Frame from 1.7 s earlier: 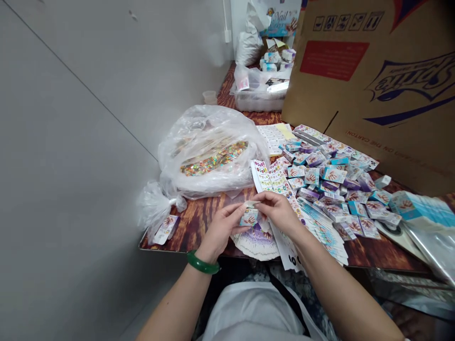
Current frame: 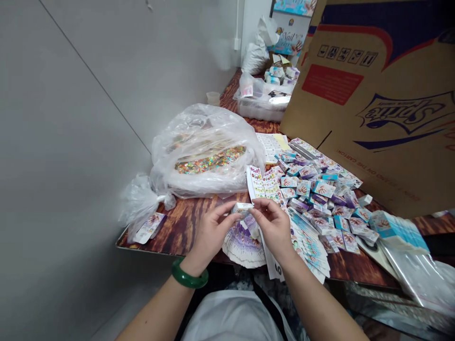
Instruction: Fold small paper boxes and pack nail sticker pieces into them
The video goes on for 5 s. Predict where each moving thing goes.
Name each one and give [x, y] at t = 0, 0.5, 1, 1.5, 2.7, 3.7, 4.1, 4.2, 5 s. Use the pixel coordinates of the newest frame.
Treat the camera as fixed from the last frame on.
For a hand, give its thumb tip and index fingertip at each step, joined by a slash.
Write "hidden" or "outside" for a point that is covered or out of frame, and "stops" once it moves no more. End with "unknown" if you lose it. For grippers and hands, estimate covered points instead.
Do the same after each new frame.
small blue and white paper box: [243, 209] [241, 216] [280, 198] hidden hidden hidden hidden hidden hidden
single nail sticker sheet: [267, 194] [267, 194] [267, 194] [272, 218] [266, 195] [239, 213] [239, 209] [241, 210] [251, 200]
left hand: [240, 214]/[238, 203] [240, 215]/[238, 204] [245, 215]/[243, 206] [248, 218]/[246, 215] [263, 216]/[258, 203] [241, 209]/[241, 212] [238, 203]/[239, 208] [227, 188]/[229, 193] [236, 193]/[235, 192]
right hand: [253, 209]/[253, 203] [253, 216]/[247, 215] [288, 192]/[287, 191] [279, 209]/[280, 198] [279, 201]/[284, 209] [239, 209]/[244, 211] [240, 208]/[241, 212] [243, 207]/[245, 213] [250, 198]/[248, 199]

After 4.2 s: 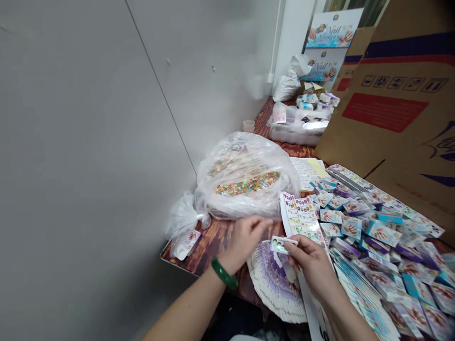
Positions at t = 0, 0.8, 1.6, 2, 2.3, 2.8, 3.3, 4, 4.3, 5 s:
small purple and white paper box: [187, 243] [187, 243] [197, 236] [256, 246] [265, 249] [275, 255] [274, 256] [284, 256] [283, 256] [282, 262]
single nail sticker sheet: [283, 245] [295, 235] [297, 253] [287, 258] [298, 257] hidden hidden hidden hidden hidden
small packet of colorful nail decorations: hidden [281, 227] [290, 249] [280, 255] [288, 254] hidden hidden hidden hidden hidden
left hand: [265, 217]/[266, 221] [276, 225]/[274, 222] [200, 239]/[197, 229] [250, 256]/[251, 231] [261, 269]/[258, 238] [272, 254]/[266, 246] [267, 247]/[268, 246] [288, 266]/[289, 261] [284, 257]/[284, 250] [285, 263]/[286, 247]
right hand: [284, 241]/[285, 248] [291, 232]/[288, 231] [295, 248]/[291, 246] [286, 252]/[284, 251] [291, 252]/[289, 251] [286, 259]/[283, 259] [284, 261]/[286, 258] [294, 263]/[290, 270] [293, 258]/[287, 248] [289, 255]/[290, 255]

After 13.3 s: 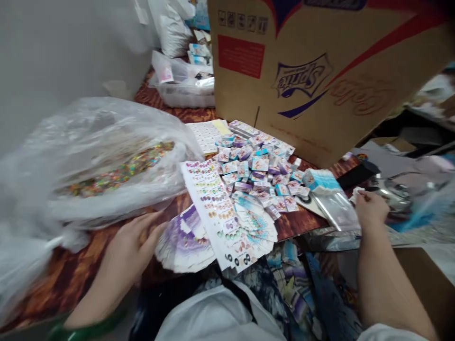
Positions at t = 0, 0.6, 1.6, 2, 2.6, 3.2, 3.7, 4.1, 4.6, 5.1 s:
stack of nail sticker sheets: [217, 213] [212, 206] [218, 201] [199, 211] [183, 216] stops
bunch of flat purple box blanks: [186, 242] [186, 242] [192, 242] [168, 251] [167, 249] [162, 252] [160, 253] [156, 258] [153, 247] [173, 243]
left hand: [170, 225]/[168, 215] [198, 217]/[184, 205] [227, 232]/[221, 209] [203, 241]/[206, 220] [164, 229]/[151, 218] [170, 249]/[144, 218] [169, 252]/[143, 220] [167, 244]/[149, 225] unknown

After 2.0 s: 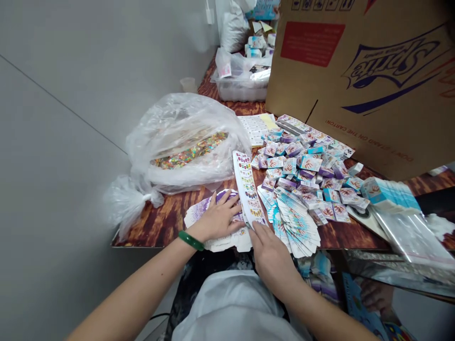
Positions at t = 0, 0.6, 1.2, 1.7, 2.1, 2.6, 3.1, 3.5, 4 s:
stack of nail sticker sheets: [250, 196] [239, 196] stops
bunch of flat purple box blanks: [219, 224] [217, 222] [215, 223] [213, 224] [210, 226] [213, 217] [226, 218] [226, 218] [213, 214]
left hand: [245, 224]/[248, 206] [214, 205]/[204, 195] [218, 223]/[200, 193] [217, 225]/[199, 194] [216, 219]/[202, 199] unknown
right hand: [259, 243]/[248, 231] [238, 249]/[234, 221] [234, 220]/[234, 205] [207, 207]/[227, 186] [217, 219]/[221, 199] [208, 223]/[230, 195] [231, 218]/[242, 192] [219, 218]/[237, 191] [223, 218]/[231, 182]

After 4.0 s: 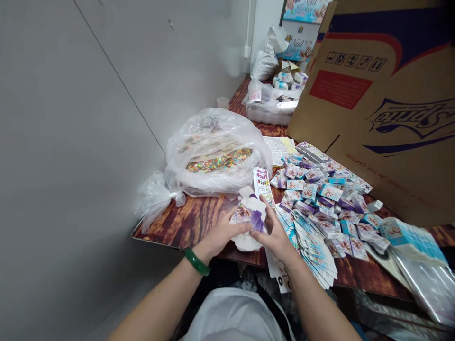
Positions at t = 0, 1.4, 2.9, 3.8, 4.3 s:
bunch of flat purple box blanks: [248, 222] [246, 221] [232, 217] [240, 223] [244, 225]
left hand: [254, 223]/[253, 207] [251, 239]/[242, 208] [239, 235]/[239, 215] [235, 197]/[240, 190] [248, 218]/[249, 211]
right hand: [251, 228]/[259, 195] [248, 234]/[260, 198] [229, 250]/[249, 202] [239, 238]/[244, 206] [240, 237]/[248, 213]

